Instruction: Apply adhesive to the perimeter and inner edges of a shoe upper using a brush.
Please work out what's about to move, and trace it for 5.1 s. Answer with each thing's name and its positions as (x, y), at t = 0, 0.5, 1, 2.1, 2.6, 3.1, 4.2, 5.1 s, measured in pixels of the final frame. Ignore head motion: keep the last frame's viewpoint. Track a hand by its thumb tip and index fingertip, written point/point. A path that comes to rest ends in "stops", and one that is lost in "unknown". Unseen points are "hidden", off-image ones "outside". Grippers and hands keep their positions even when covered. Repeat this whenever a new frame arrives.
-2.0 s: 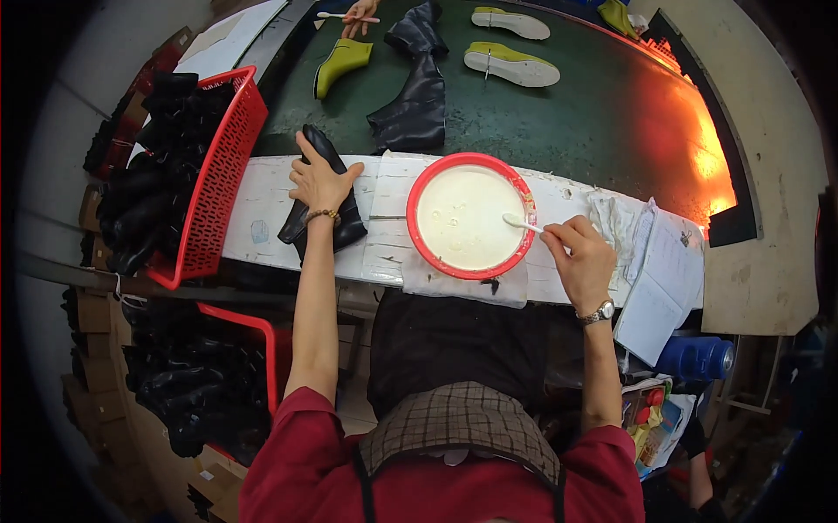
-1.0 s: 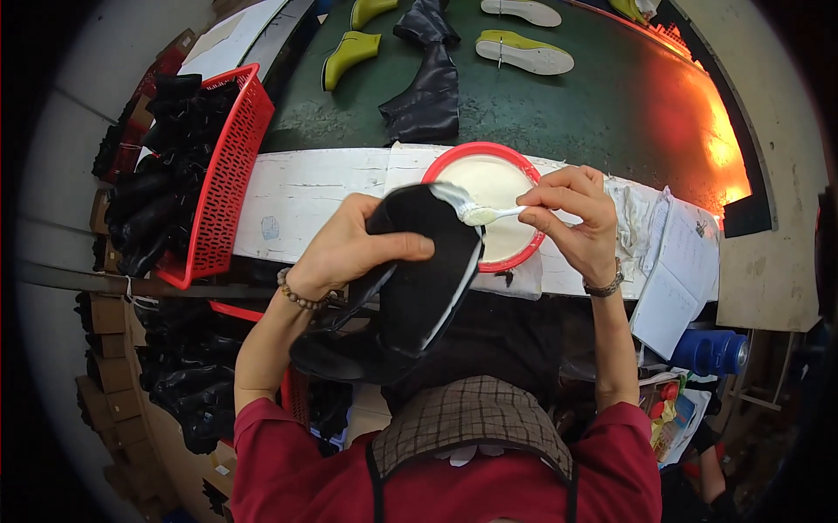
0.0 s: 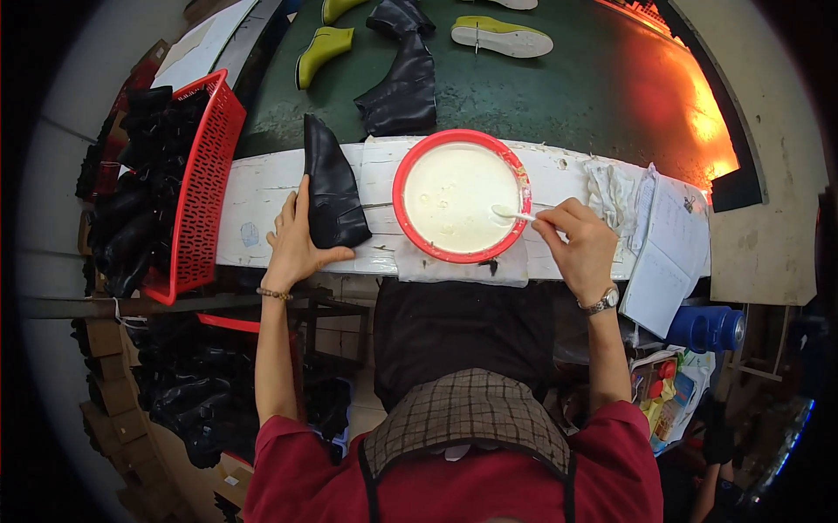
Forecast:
white toothbrush: (526, 217) (539, 218) (488, 210) (510, 180) (487, 247) (525, 208) (500, 174) (460, 152)
black leather boot upper: (333, 190) (322, 177) (401, 163) (418, 154) (398, 134) (336, 174) (401, 247) (439, 246)
left hand: (344, 254)/(306, 179) (303, 249)/(296, 184) (392, 249)/(357, 182) (407, 237)/(352, 168) (395, 203)/(332, 141) (302, 242)/(308, 214) (323, 266)/(343, 229) (369, 275)/(397, 245)
right hand: (540, 224)/(545, 220) (553, 232)/(557, 224) (510, 222)/(513, 210) (526, 197)/(527, 184) (507, 256)/(510, 236) (539, 213)/(546, 209) (518, 181)/(515, 161) (491, 151)/(486, 134)

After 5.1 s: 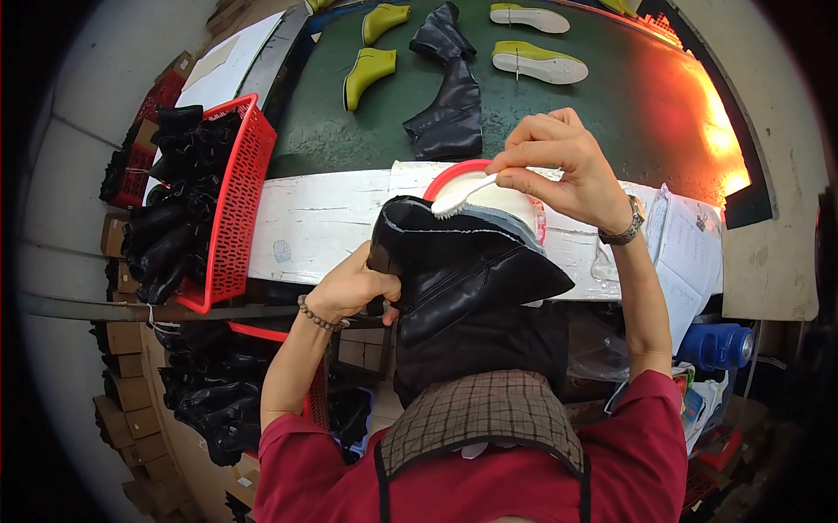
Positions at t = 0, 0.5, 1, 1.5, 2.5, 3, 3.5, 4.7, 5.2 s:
white toothbrush: (477, 187) (462, 198) (538, 202) (575, 193) (587, 199) (581, 196) (499, 161) (503, 178) (538, 229)
black leather boot upper: (458, 268) (471, 281) (388, 245) (319, 133) (336, 61) stops
black leather boot upper: hidden hidden hidden hidden (176, 143) (172, 142) (438, 257) (393, 268) (409, 276)
left hand: (395, 294)/(421, 266) (395, 310)/(425, 285) (340, 291)/(348, 263) (324, 171)/(320, 175) (182, 113)/(165, 113) (169, 182)/(152, 174) (348, 271)/(376, 264) (380, 283)/(391, 271) (389, 271)/(402, 260)
right hand: (505, 186)/(500, 170) (488, 195)/(481, 176) (548, 207)/(547, 195) (576, 209)/(573, 209) (586, 215)/(587, 210) (578, 213)/(579, 208) (470, 208)/(461, 175) (499, 207)/(506, 184) (553, 236)/(557, 231)

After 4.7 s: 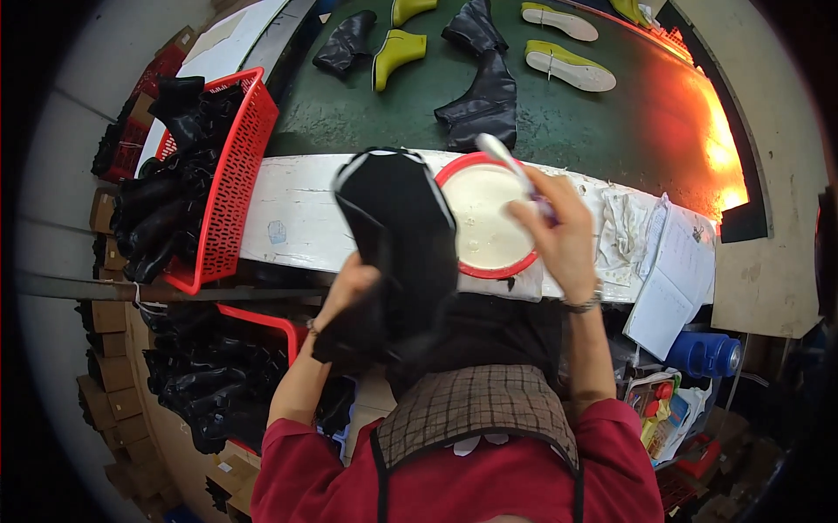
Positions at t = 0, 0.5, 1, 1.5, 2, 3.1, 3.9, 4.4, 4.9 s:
white toothbrush: (519, 173) (543, 227) (538, 205) (546, 211) (539, 204) (535, 208) (526, 261) (544, 225) (511, 185)
black leather boot upper: (395, 255) (414, 263) (441, 280) (419, 225) (427, 226) (423, 170) (274, 187) (334, 213) (411, 246)
left hand: (382, 269)/(393, 258) (394, 257)/(405, 247) (413, 272)/(432, 259) (387, 242)/(399, 211) (393, 243)/(408, 213) (410, 223)/(397, 180) (327, 194)/(317, 186) unknown
right hand: (512, 201)/(521, 179) (559, 235)/(562, 230) (548, 215)/(549, 202) (556, 224)/(559, 213) (552, 217)/(554, 202) (552, 217)/(552, 201) (543, 268)/(548, 249) (556, 230)/(560, 228) (541, 194)/(536, 178)

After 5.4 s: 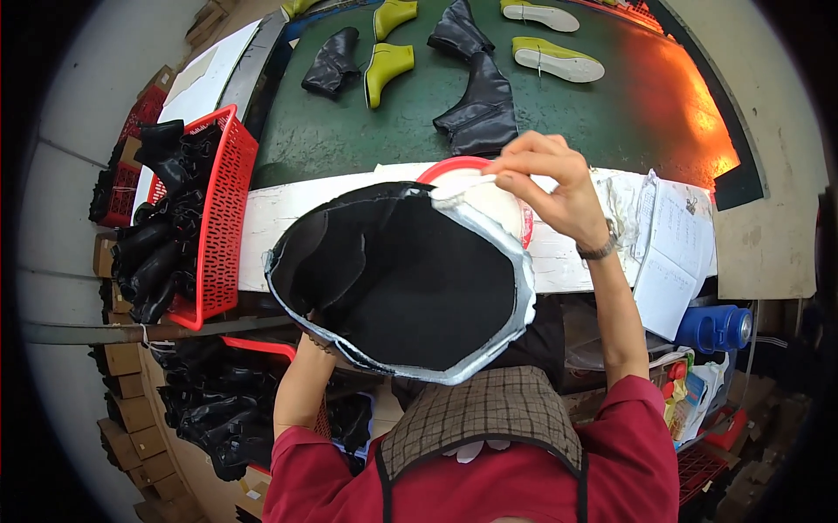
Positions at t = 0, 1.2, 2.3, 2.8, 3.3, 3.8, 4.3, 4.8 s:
white toothbrush: (477, 182) (360, 184) (576, 197) (576, 196) (571, 184) (576, 179) (559, 186) (555, 182)
black leather boot upper: (399, 281) hidden (336, 78) (331, 87) (351, 100) stops
black leather boot upper: hidden hidden hidden hidden hidden hidden (148, 227) (95, 181)
right hand: (500, 182)/(492, 173) (383, 170)/(373, 164) (572, 210)/(571, 209) (569, 211)/(572, 206) (563, 201)/(565, 195) (568, 200)/(571, 193) (549, 204)/(554, 195) (545, 201)/(552, 193)

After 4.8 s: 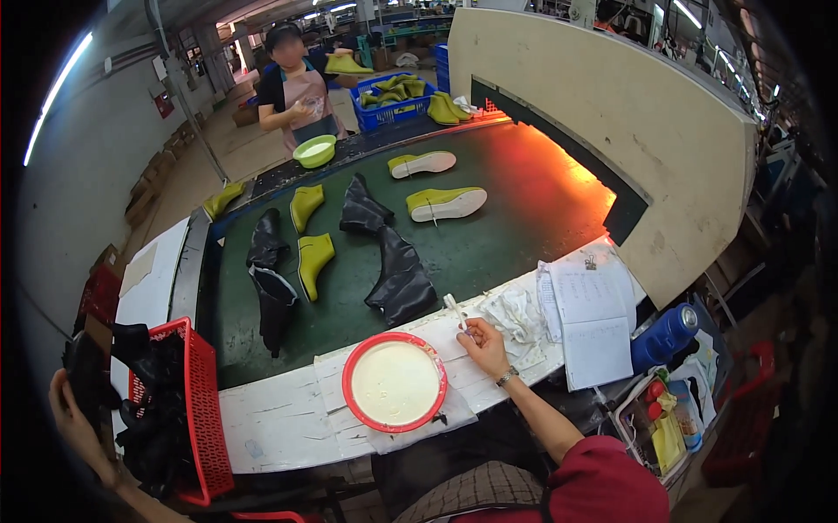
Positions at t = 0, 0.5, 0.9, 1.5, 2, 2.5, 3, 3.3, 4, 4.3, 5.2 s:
white toothbrush: (460, 318) (461, 313) (446, 351) (435, 359) (392, 383) (423, 360) (440, 361) (450, 362) (413, 339) (414, 375) (409, 377)
black leather boot upper: (89, 379) (280, 414) (282, 403) (321, 437) (336, 442) (288, 414) (298, 415) (287, 410) (356, 400) (332, 384) (317, 368)
left hand: (64, 382)/(61, 373) (297, 463)/(295, 457) (299, 403)/(244, 391) (314, 429)/(307, 415) (323, 429)/(314, 422) (279, 403)/(254, 386) (324, 461)/(282, 415) (293, 458)/(269, 417) (359, 453)/(322, 425) (345, 436)/(303, 408) (334, 420)/(289, 405)
right hand: (458, 337)/(461, 327) (468, 330)/(465, 325) (460, 355)/(460, 347) (451, 361)/(449, 355) (406, 382)/(399, 373) (436, 359)/(434, 353) (452, 362)/(453, 357) (462, 363)/(463, 357) (426, 345)/(424, 336) (427, 377)/(422, 366) (422, 377)/(416, 365)

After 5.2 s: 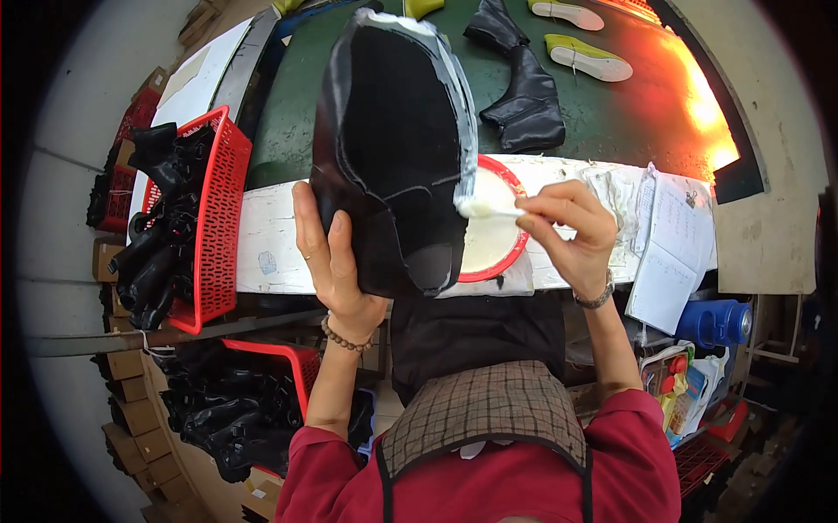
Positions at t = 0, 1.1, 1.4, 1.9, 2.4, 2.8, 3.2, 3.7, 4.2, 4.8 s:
white toothbrush: (508, 212) (523, 219) (515, 201) (514, 226) (466, 216) (472, 217) (439, 224) (518, 220) (563, 187) (571, 199)
black leather boot upper: (397, 157) (355, 204) (380, 255) (385, 265) (424, 292) (460, 282) (481, 304) (409, 259) (295, 167) (295, 76)
left hand: (392, 239)/(339, 201) (293, 267)/(271, 236) (312, 281)/(295, 243) (309, 284)/(295, 248) (346, 288)/(350, 253) (392, 296)/(406, 260) (400, 312)/(421, 276) (351, 288)/(346, 251) (302, 228)/(303, 225) (305, 97)/(295, 92)
right hand: (522, 218)/(524, 200) (536, 223)/(542, 219) (531, 208)/(529, 190) (533, 229)/(533, 211) (494, 214)/(487, 195) (499, 216)/(492, 196) (466, 219)/(456, 197) (532, 224)/(531, 206) (567, 198)/(557, 203) (569, 215)/(566, 215)

